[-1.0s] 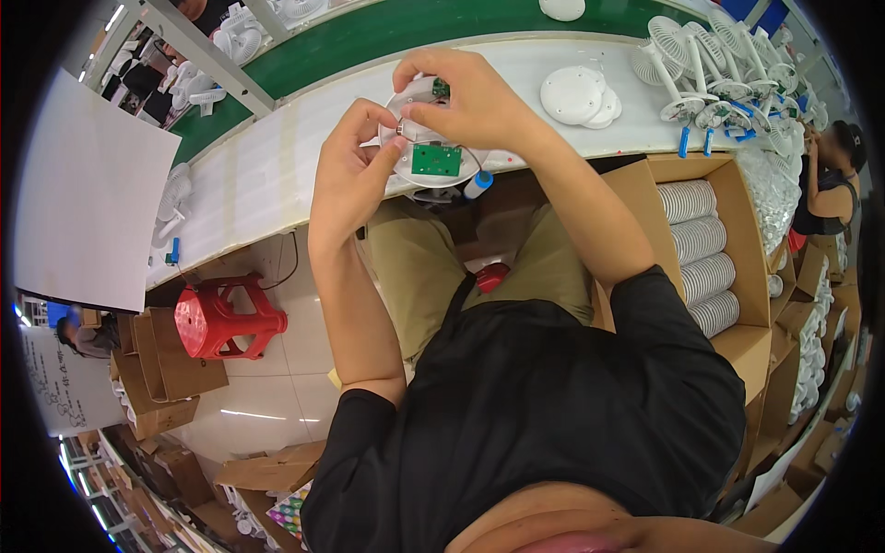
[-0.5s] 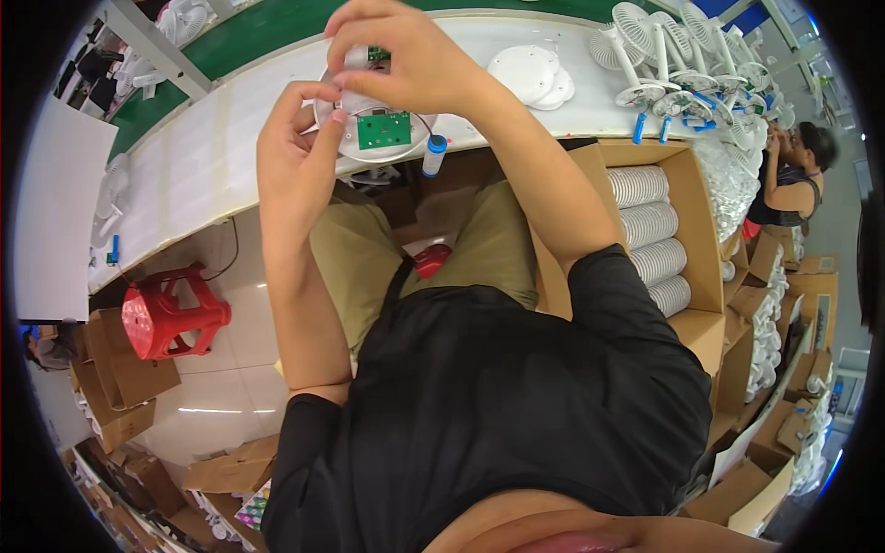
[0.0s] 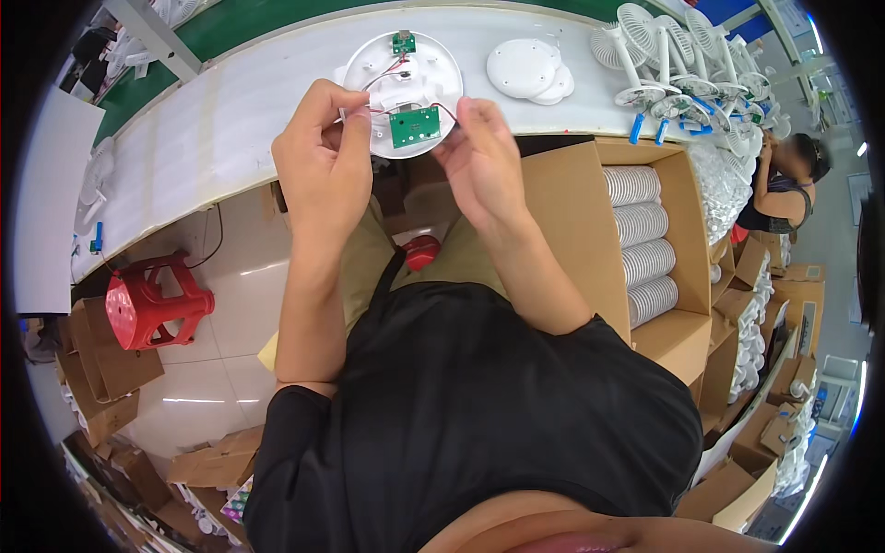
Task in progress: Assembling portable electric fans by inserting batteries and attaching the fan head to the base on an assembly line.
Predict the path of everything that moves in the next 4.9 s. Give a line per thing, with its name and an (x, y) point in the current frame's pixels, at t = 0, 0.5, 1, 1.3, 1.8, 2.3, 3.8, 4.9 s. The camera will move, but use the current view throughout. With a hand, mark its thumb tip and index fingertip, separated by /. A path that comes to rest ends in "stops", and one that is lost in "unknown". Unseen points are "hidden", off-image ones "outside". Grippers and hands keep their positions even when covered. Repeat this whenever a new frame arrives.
white portable fan with round base: (401, 93) (400, 76) (374, 78) (365, 87) (359, 97) (354, 109) (352, 141) (355, 161)
blue cylindrical battery: (413, 121) (413, 89) (372, 87) (367, 100) (355, 112) (350, 122) hidden hidden
round white base cover: (521, 68) (521, 68) (521, 68) (521, 68) (511, 72) (491, 74) (362, 166) (363, 191)
left hand: (362, 117)/(367, 105) (362, 111)/(368, 87) (337, 113)/(333, 86) (332, 121)/(324, 96) (318, 141)/(314, 121) (309, 151)/(308, 130) (336, 230)/(289, 190) (337, 236)/(309, 198)
right hand: (467, 109)/(470, 112) (441, 96)/(445, 71) (409, 99)/(400, 74) (410, 117)/(386, 86) (533, 79)/(545, 58) (501, 89)/(519, 68) (383, 193)/(372, 132) (380, 210)/(361, 159)

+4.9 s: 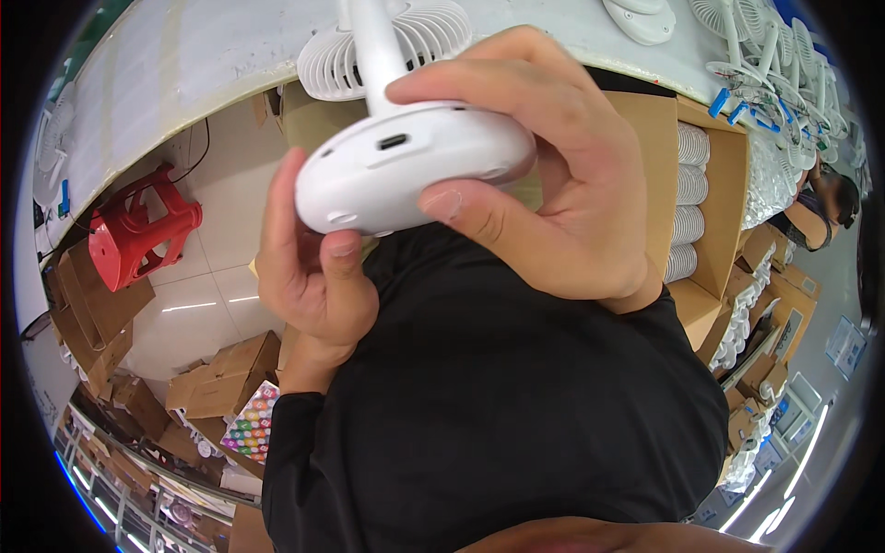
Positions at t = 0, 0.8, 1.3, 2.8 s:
white portable fan with round base: (387, 100) (443, 177) (432, 234) (397, 248)
round white base cover: (408, 185) (365, 309) (359, 396) (366, 425)
left hand: (349, 227)/(302, 148) (207, 164)/(310, 178) (164, 178)/(267, 171) (195, 280)/(323, 259)
right hand: (429, 201)/(403, 105) (420, 243)/(366, 122) (417, 298)/(365, 126) (383, 338)/(324, 140)

